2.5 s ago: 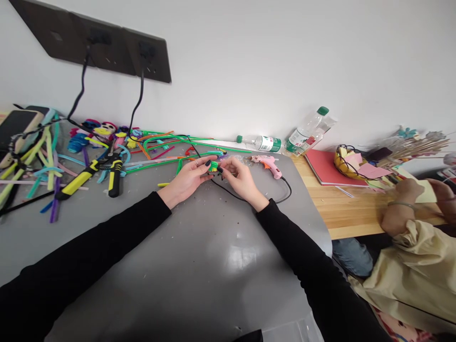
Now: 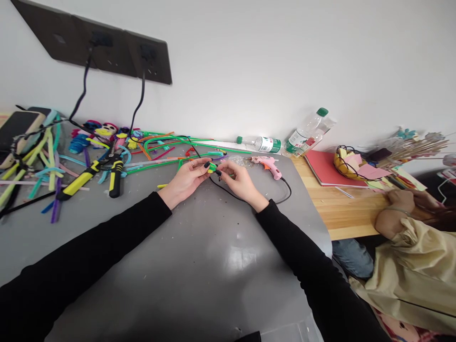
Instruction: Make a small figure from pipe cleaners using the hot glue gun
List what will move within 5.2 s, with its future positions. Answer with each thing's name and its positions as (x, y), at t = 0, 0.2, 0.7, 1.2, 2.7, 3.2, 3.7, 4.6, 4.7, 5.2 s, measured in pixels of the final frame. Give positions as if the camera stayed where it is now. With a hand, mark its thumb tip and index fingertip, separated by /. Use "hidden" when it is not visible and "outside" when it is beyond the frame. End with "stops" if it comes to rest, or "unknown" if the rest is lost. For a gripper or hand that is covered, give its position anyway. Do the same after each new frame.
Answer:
green pipe cleaner: (212, 167) (213, 167) (214, 169) (214, 168) (215, 165) (223, 163) (218, 158) (216, 160) (217, 160) (219, 155)
left hand: (212, 167)/(209, 160) (213, 166)/(208, 163) (217, 171)/(211, 168) (215, 166)/(211, 163) (214, 168)/(208, 162) (214, 168)/(214, 163) (213, 163)/(211, 160) (210, 164)/(206, 157) (211, 164)/(208, 158) (198, 157)/(195, 152)
right hand: (220, 174)/(218, 172) (220, 174)/(218, 172) (219, 174)/(218, 175) (219, 174)/(218, 174) (222, 171)/(223, 172) (235, 160)/(235, 162) (230, 161)/(231, 163) (233, 157)/(234, 161) (236, 154)/(237, 160) (245, 151)/(244, 156)

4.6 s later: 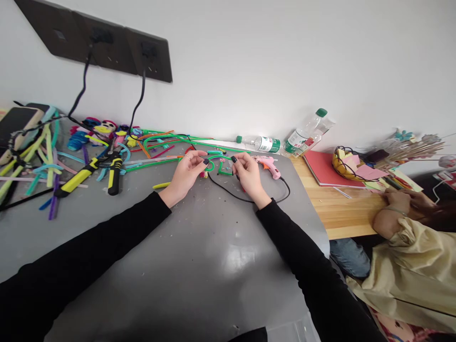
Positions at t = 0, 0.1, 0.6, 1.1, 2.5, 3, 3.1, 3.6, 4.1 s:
green pipe cleaner: (216, 159) (217, 158) (218, 154) (216, 157) (231, 145) (236, 147) (235, 149) (228, 191) (226, 195)
left hand: (210, 162)/(206, 156) (211, 163)/(207, 157) (197, 155)/(195, 151) (192, 151)/(190, 147) (212, 162)/(209, 173) (213, 162)/(208, 174) (214, 163)/(209, 174) (214, 164)/(211, 174) (216, 167)/(213, 170)
right hand: (233, 156)/(234, 160) (236, 153)/(236, 159) (244, 150)/(244, 155) (241, 151)/(241, 156) (248, 154)/(253, 162) (258, 154)/(262, 167) (260, 151)/(262, 167) (229, 161)/(228, 156) (225, 164)/(228, 166)

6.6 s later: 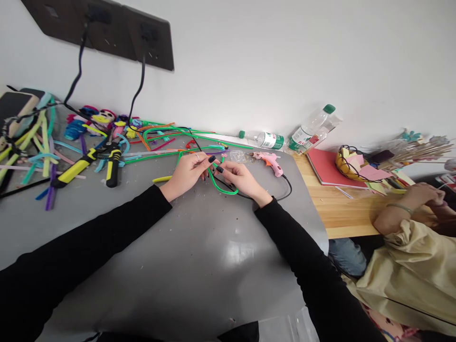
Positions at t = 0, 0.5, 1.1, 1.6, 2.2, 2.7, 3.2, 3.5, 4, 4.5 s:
green pipe cleaner: (224, 191) (219, 184) (213, 174) (211, 161) stops
left hand: (217, 158)/(215, 170) (211, 152)/(210, 164) (203, 143)/(200, 156) (192, 136)/(192, 151) (193, 140)/(192, 150) (193, 142)/(195, 148) (189, 143)/(190, 146) (190, 143)/(191, 146) (198, 140)/(196, 150) (194, 143)/(200, 146)
right hand: (218, 168)/(217, 176) (217, 180)/(215, 177) (223, 177)/(216, 174) (226, 176)/(223, 171) (221, 162)/(225, 176) (226, 157)/(233, 173) (222, 161)/(231, 177) (221, 163)/(230, 178) (222, 163)/(230, 177) (221, 163)/(229, 171)

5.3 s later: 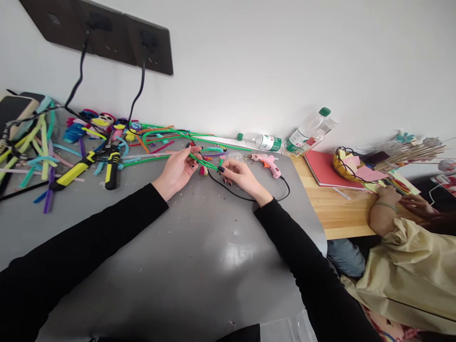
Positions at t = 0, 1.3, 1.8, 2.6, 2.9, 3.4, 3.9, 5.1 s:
left hand: (192, 144)/(198, 149) (191, 147)/(197, 151) (191, 148)/(196, 152) (201, 155)/(198, 147) (201, 152)/(195, 145) (197, 147)/(193, 142) (200, 151)/(195, 143) (201, 156)/(198, 146)

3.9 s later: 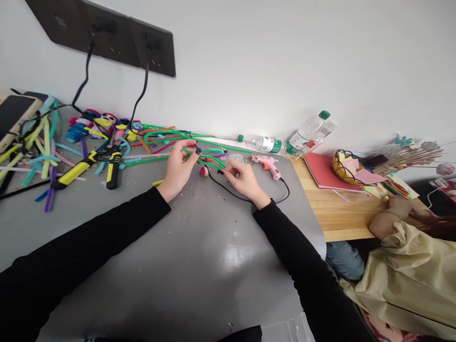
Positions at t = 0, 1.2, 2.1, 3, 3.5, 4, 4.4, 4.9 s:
green pipe cleaner: (209, 161) (211, 164) (217, 159) (215, 165) (217, 161) (220, 159) (221, 164) (218, 167)
left hand: (200, 152)/(195, 144) (201, 157)/(198, 147) (211, 161)/(208, 161) (210, 160)/(208, 161) (206, 157)/(207, 158) (203, 160)/(205, 153) (210, 165)/(210, 157) (207, 160)/(207, 157)
right hand: (220, 169)/(229, 176) (219, 173)/(218, 177) (228, 161)/(229, 163) (221, 171)/(216, 167) (232, 160)/(228, 156) (238, 153)/(239, 153) (234, 154)/(233, 154) (224, 162)/(227, 170)

